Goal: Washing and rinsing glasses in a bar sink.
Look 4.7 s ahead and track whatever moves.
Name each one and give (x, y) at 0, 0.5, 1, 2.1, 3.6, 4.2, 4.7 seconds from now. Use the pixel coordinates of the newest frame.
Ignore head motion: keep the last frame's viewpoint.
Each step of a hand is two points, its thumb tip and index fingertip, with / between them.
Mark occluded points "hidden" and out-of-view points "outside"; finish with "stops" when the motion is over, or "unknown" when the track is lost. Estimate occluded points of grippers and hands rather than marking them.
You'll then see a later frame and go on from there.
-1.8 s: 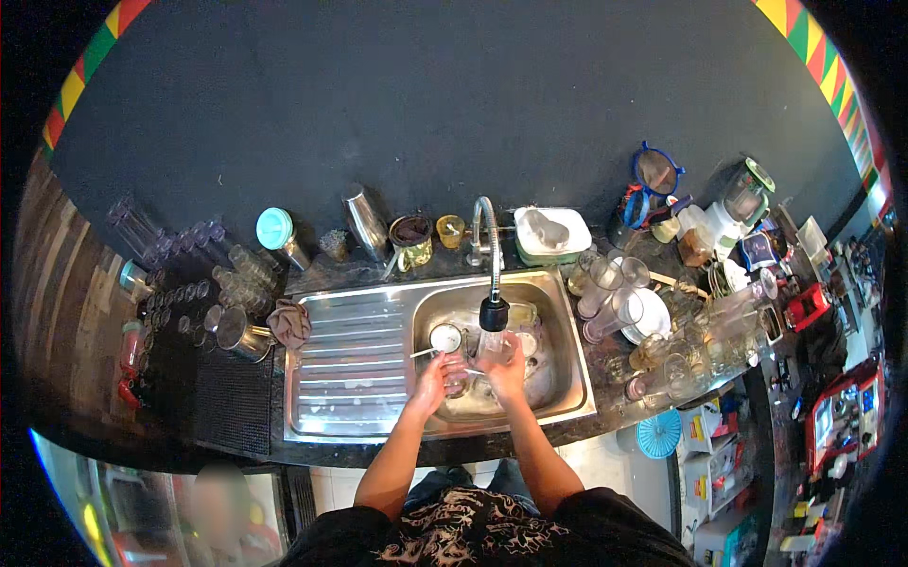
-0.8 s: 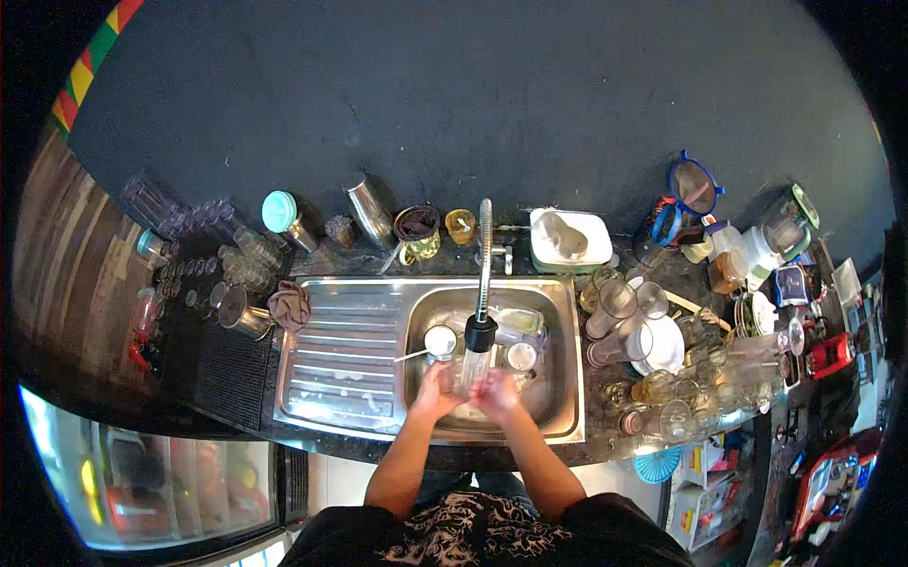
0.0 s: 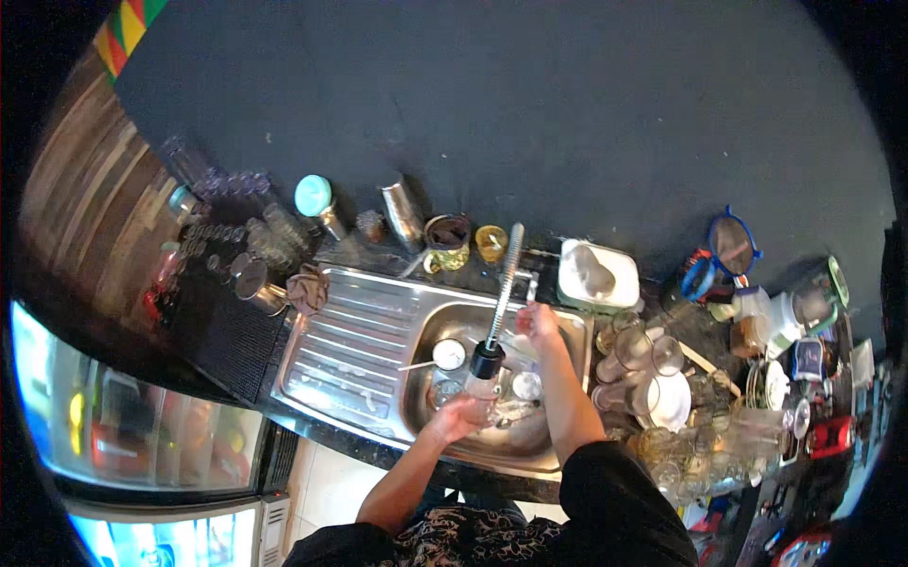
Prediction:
clear drinking glass: (478, 395) (450, 392) (404, 374) (239, 338) (293, 184) (305, 202) (304, 208)
left hand: (471, 397)/(489, 389) (477, 405)/(470, 395) (404, 378)/(411, 354) (250, 344)/(237, 332) (292, 193)/(293, 175) (310, 205)/(312, 196) (314, 205)/(311, 200)
right hand: (532, 305)/(525, 305) (546, 259)/(536, 264) (563, 375)/(558, 373) (471, 397)/(468, 399) (418, 417)/(418, 415) (415, 435)/(413, 432) (416, 437)/(417, 436)

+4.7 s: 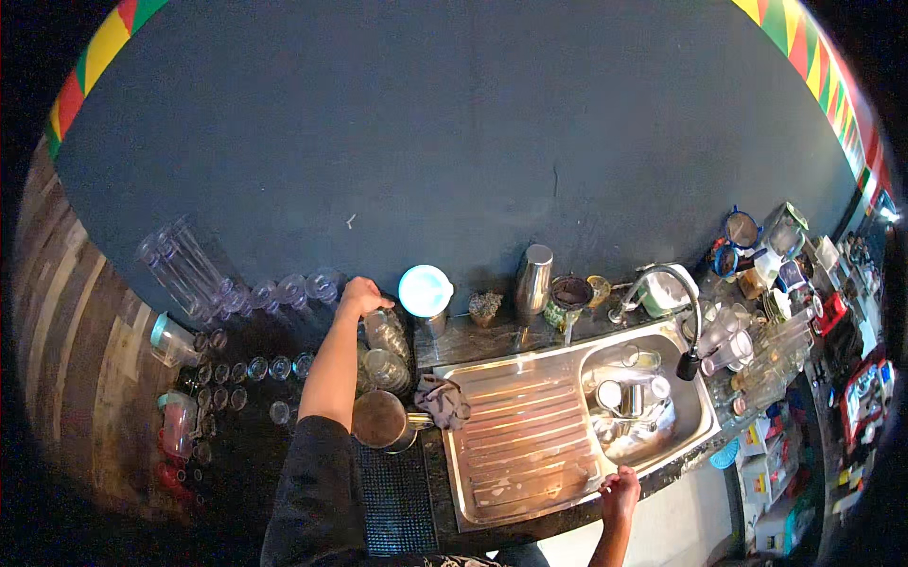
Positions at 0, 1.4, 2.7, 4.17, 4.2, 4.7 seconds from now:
tall purple-tinted glass: hidden (738, 412) (641, 412) (660, 417) (662, 417) (643, 405)
left hand: (390, 305)/(377, 300) (708, 435)/(704, 429) (654, 414)/(632, 392) (628, 406)/(638, 398) (628, 408)/(636, 399) (667, 420)/(640, 392)
right hand: (626, 470)/(622, 470) (729, 410)/(742, 410) (654, 375)/(646, 371) (677, 426)/(676, 411) (678, 426)/(680, 409) (646, 434)/(640, 415)

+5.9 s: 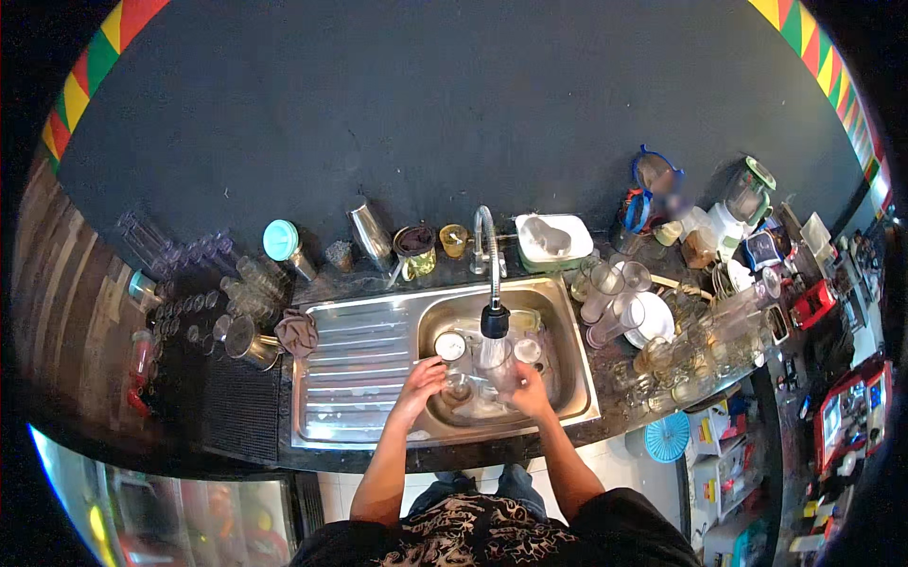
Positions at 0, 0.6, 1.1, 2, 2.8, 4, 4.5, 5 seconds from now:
tall purple-tinted glass: (501, 369) (495, 377) (489, 371) (497, 378) (485, 388) (476, 402) (474, 403) (486, 394)
gray dishwashing sponge: (548, 234) (548, 234) (548, 234) (548, 234) (548, 234) (545, 217) (556, 198) (529, 355)
left hand: (442, 381)/(441, 358) (458, 386)/(459, 367) (486, 387)/(479, 364) (483, 349)/(493, 356) (472, 353)/(488, 357) (472, 377)/(489, 378) (473, 373)/(490, 375) (477, 416)/(488, 381)
right hand: (500, 393)/(508, 367) (495, 394)/(500, 364) (481, 392)/(491, 368) (505, 378)/(515, 371) (514, 351)/(511, 353) (544, 207)/(545, 203) (563, 187)/(563, 183) (540, 360)/(525, 351)

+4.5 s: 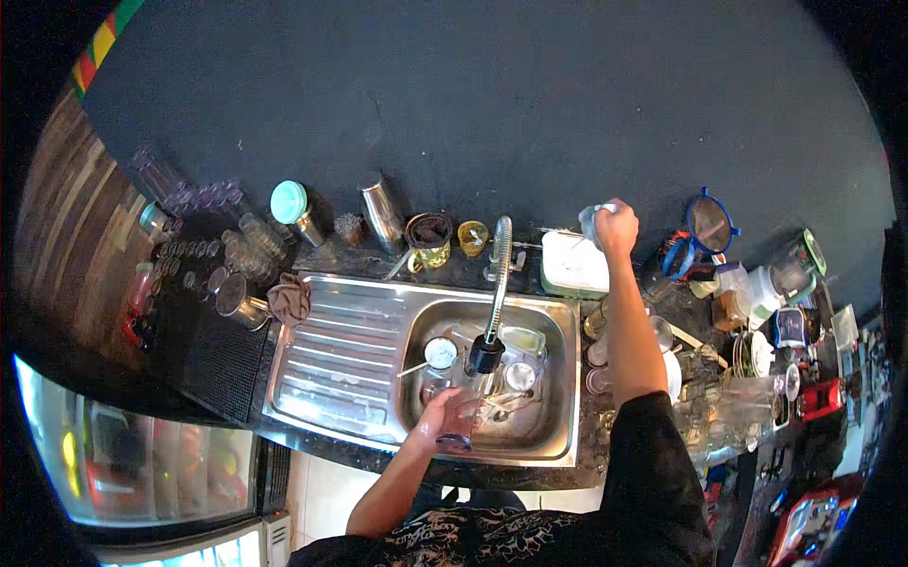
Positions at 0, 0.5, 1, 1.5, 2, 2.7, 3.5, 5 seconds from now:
tall purple-tinted glass: (450, 418) (465, 412) (467, 384) (469, 377) (483, 388) (496, 389) (488, 381) (486, 395)
gray dishwashing sponge: (594, 223) (519, 389) (499, 427) (499, 395) (517, 404) (518, 410) (510, 406) (510, 422)
left hand: (457, 389)/(475, 393) (449, 433)/(471, 398) (441, 361)/(464, 365) (476, 366)/(486, 365) (486, 368)/(495, 371) (497, 372)/(503, 373) (482, 358)/(498, 361) (487, 373)/(497, 373)
right hand: (606, 212)/(607, 206) (530, 394)/(517, 379) (497, 417)/(491, 404) (511, 405)/(509, 396) (508, 423)/(505, 392) (502, 440)/(506, 411) (496, 425)/(497, 393) (491, 424)/(493, 408)

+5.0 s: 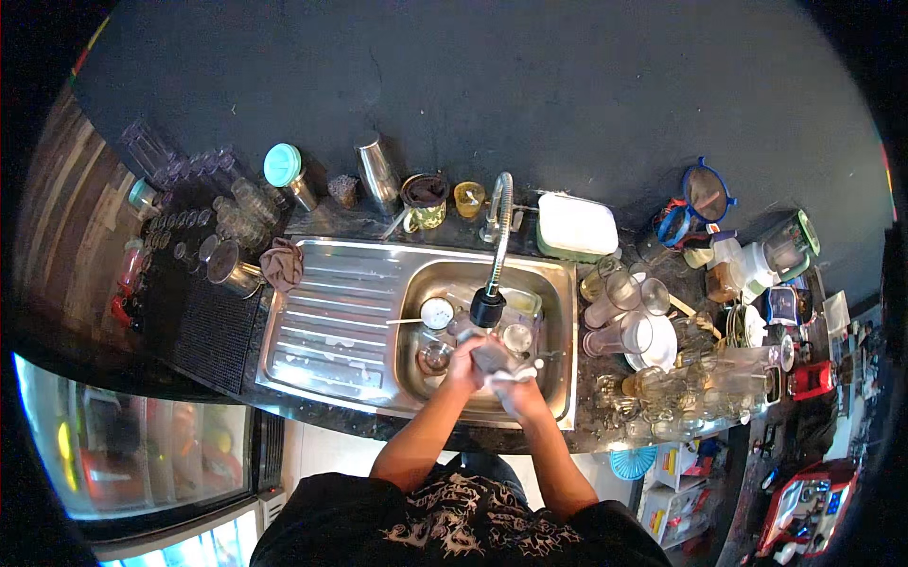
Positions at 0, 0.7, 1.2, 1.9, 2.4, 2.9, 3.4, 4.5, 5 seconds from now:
tall purple-tinted glass: (484, 356) (485, 353) (476, 347) (478, 347) (474, 344) (496, 355) (488, 363) (512, 344) (522, 339)
gray dishwashing sponge: (509, 383) (516, 381) (503, 375) (504, 373) (501, 375) (495, 386) (480, 385) (494, 360) (475, 371)
left hand: (485, 333)/(494, 334) (491, 337)/(496, 336) (486, 346)/(491, 340) (476, 331)/(485, 332) (471, 329)/(479, 326) (479, 330)/(494, 334) (483, 324)/(493, 329) (477, 381)/(475, 366) (483, 383)/(480, 358)
right hand: (489, 386)/(491, 369) (503, 379)/(507, 363) (488, 383)/(495, 362) (492, 379)/(499, 363) (493, 383)/(495, 364) (487, 355)/(496, 342) (476, 375)/(488, 358) (514, 333)/(516, 327) (514, 340)/(529, 321)

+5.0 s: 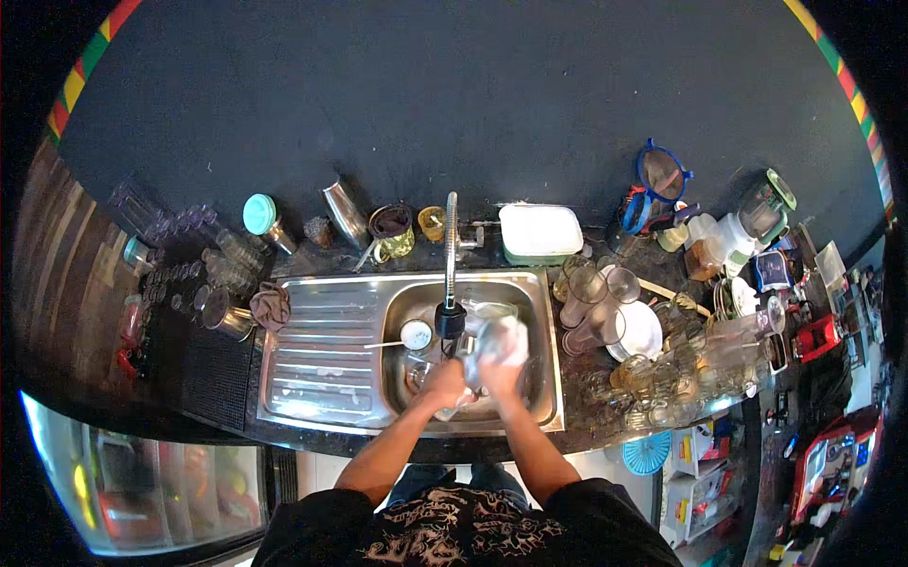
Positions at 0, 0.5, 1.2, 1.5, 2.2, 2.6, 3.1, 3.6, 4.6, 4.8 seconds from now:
tall purple-tinted glass: (495, 347) (475, 359) (470, 359) (474, 362) (479, 358) (479, 359) (487, 357) (491, 358) (478, 375) (471, 366)
gray dishwashing sponge: (460, 386) (441, 400) (440, 360) (453, 361) (452, 396) (444, 408) (460, 384) (464, 400) (471, 401) (491, 407)
left hand: (468, 396)/(464, 372) (455, 388)/(464, 387) (464, 338)/(463, 334) (464, 366)/(460, 360) (466, 396)/(468, 399) (447, 389)/(468, 395) (473, 403)/(466, 382) (469, 384)/(476, 388) (482, 361)/(487, 362) (470, 346)/(477, 347)
right hand: (488, 349)/(499, 329) (472, 353)/(469, 347) (455, 377)/(468, 340) (462, 375)/(464, 345) (484, 364)/(503, 344) (512, 346)/(501, 337) (475, 354)/(493, 337) (500, 347)/(507, 342) (476, 392)/(477, 379) (482, 392)/(475, 389)

